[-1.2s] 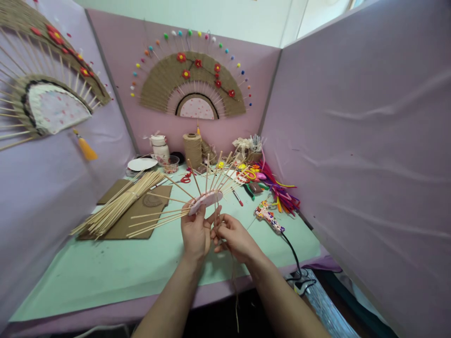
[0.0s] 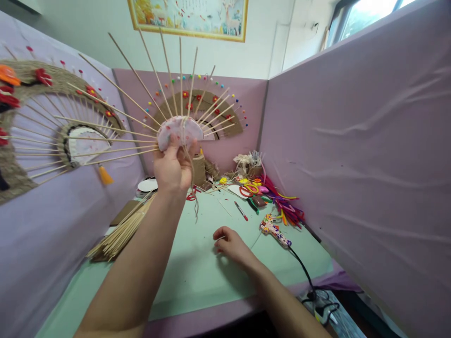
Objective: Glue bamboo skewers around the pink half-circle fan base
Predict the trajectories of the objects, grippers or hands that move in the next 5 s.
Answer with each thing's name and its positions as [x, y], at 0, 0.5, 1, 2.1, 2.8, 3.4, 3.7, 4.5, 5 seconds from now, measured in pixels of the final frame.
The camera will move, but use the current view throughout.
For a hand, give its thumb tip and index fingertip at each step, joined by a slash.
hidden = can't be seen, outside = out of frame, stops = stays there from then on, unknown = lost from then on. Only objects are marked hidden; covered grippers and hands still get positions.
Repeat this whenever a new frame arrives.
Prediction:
pink half-circle fan base with bamboo skewers: [180, 132] [209, 205] [208, 207] [212, 211] [214, 213] stops
length of jute twine: [194, 188] [224, 231] [223, 234] [226, 238] [231, 235] stops
floral-patterned hot glue gun: [273, 232] [273, 232] [273, 229] [262, 221] [247, 222] stops
left hand: [175, 136]/[167, 134] [210, 207]/[207, 201] [209, 209]/[202, 206] [214, 213]/[209, 208] [217, 215]/[213, 210] stops
right hand: [217, 243]/[215, 237] [225, 218]/[226, 212] [276, 231]/[282, 221] [254, 229]/[247, 227] [240, 230]/[239, 242] [241, 227]/[240, 242] [240, 227]/[241, 243] [241, 227]/[242, 244] [239, 228]/[243, 247]

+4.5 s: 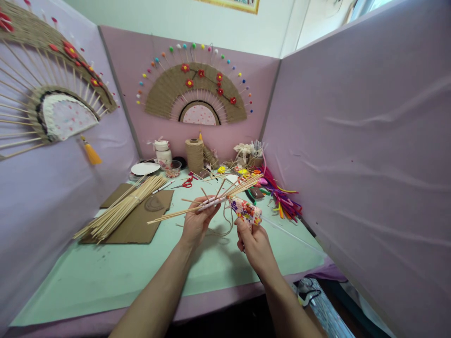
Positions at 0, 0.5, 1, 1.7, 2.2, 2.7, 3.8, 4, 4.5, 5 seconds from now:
length of jute twine: [228, 225] [227, 227] [227, 228] [224, 231] [220, 234] [218, 235] [216, 241] [216, 241] [220, 238] [225, 232]
floral-patterned hot glue gun: [246, 212] [245, 213] [242, 214] [238, 216] [234, 218] [231, 220] [226, 223] [225, 224] [233, 218] [238, 216]
right hand: [238, 218]/[237, 235] [236, 220]/[238, 238] [235, 220]/[237, 240] [230, 224]/[234, 245] unknown

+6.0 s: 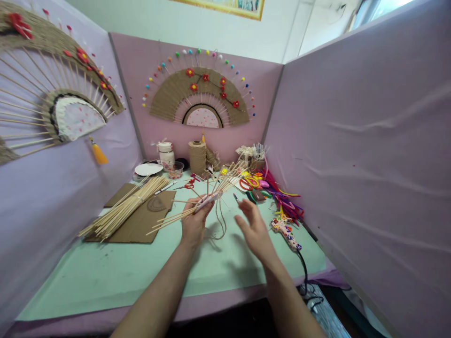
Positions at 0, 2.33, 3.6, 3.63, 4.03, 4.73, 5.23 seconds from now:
pink half-circle fan base with bamboo skewers: [207, 200] hidden [215, 206] [215, 206] [217, 208] [219, 209] [220, 211]
length of jute twine: [222, 225] hidden [172, 250] [172, 250] [173, 251] [177, 252] [180, 256]

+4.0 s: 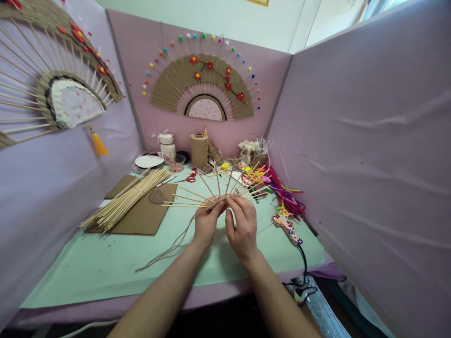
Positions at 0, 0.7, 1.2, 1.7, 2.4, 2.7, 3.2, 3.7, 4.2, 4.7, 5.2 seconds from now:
pink half-circle fan base with bamboo skewers: [221, 201] [223, 202] [224, 204] [223, 205] [227, 204] [227, 204] [228, 206] [228, 206] [227, 202] [229, 203] [231, 203]
length of jute twine: [178, 242] [181, 243] [185, 247] [184, 247] [185, 242] [185, 241] [186, 242] [185, 243] [169, 258] [172, 256] [190, 237]
left hand: [224, 201]/[223, 197] [227, 203]/[226, 198] [229, 205]/[230, 200] [230, 206]/[230, 202] [222, 200]/[223, 199] [222, 200]/[222, 199] [226, 204]/[223, 203] [226, 205]/[222, 204] [212, 198]/[213, 198] [215, 198]/[216, 197] [227, 205]/[224, 199]
right hand: [230, 212]/[227, 198] [234, 215]/[229, 203] [232, 214]/[225, 202] [228, 216]/[222, 205] [235, 219]/[241, 206] [235, 219]/[239, 206] [235, 222]/[236, 213] [230, 222]/[230, 214] [228, 228]/[230, 216] [235, 222]/[239, 210] [236, 218]/[239, 208]

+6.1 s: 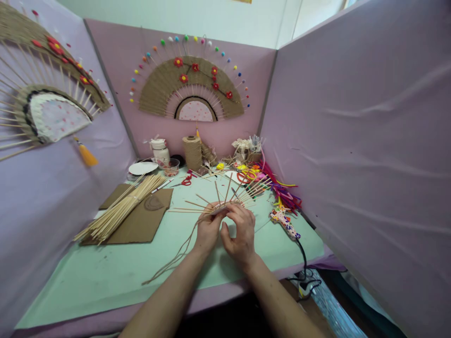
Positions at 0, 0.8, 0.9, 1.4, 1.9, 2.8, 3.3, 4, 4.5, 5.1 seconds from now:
pink half-circle fan base with bamboo skewers: [221, 208] [218, 206] [215, 204] [206, 198] [197, 198] [191, 192] [193, 192] stops
length of jute twine: [181, 252] [178, 254] [175, 255] [174, 252] [182, 283] [215, 232] [206, 231] stops
floral-patterned hot glue gun: [283, 222] [283, 222] [283, 222] [283, 222] [283, 222] [283, 222] [281, 218] [278, 226] [280, 211] [261, 220]
left hand: [227, 209]/[225, 205] [223, 209]/[219, 200] [220, 210]/[215, 200] [209, 208]/[208, 201] [201, 203]/[198, 199] [192, 197]/[190, 190] [195, 197]/[192, 190] [196, 197]/[192, 191] unknown
right hand: [226, 223]/[225, 214] [226, 224]/[228, 218] [219, 222]/[220, 219] [203, 222]/[205, 223] [192, 247]/[185, 246] [240, 253]/[238, 240] [278, 221]/[287, 217] [286, 236]/[277, 228] [282, 214]/[274, 210] [264, 234]/[247, 228]

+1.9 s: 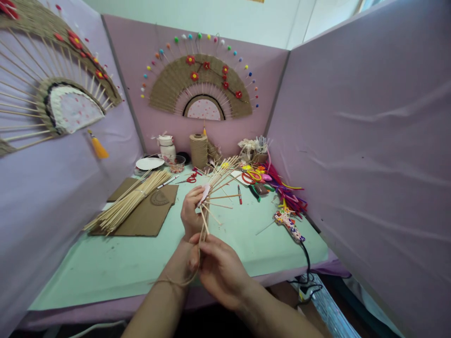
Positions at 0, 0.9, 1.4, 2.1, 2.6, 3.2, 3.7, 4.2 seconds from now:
length of jute twine: [190, 276] [220, 229] [212, 228] stops
floral-patterned hot glue gun: [288, 223] [288, 223] [286, 220] [284, 227] [286, 213] [268, 220] [226, 212] [233, 224]
left hand: [208, 200]/[205, 196] [199, 194]/[197, 187] [202, 194]/[199, 187] [203, 194]/[199, 188] unknown
right hand: [200, 243]/[193, 241] [245, 252]/[242, 239] [282, 223]/[291, 219] [292, 238]/[282, 229] [288, 215]/[279, 211] [272, 234]/[254, 227] [228, 221]/[220, 221] [243, 232]/[229, 232]

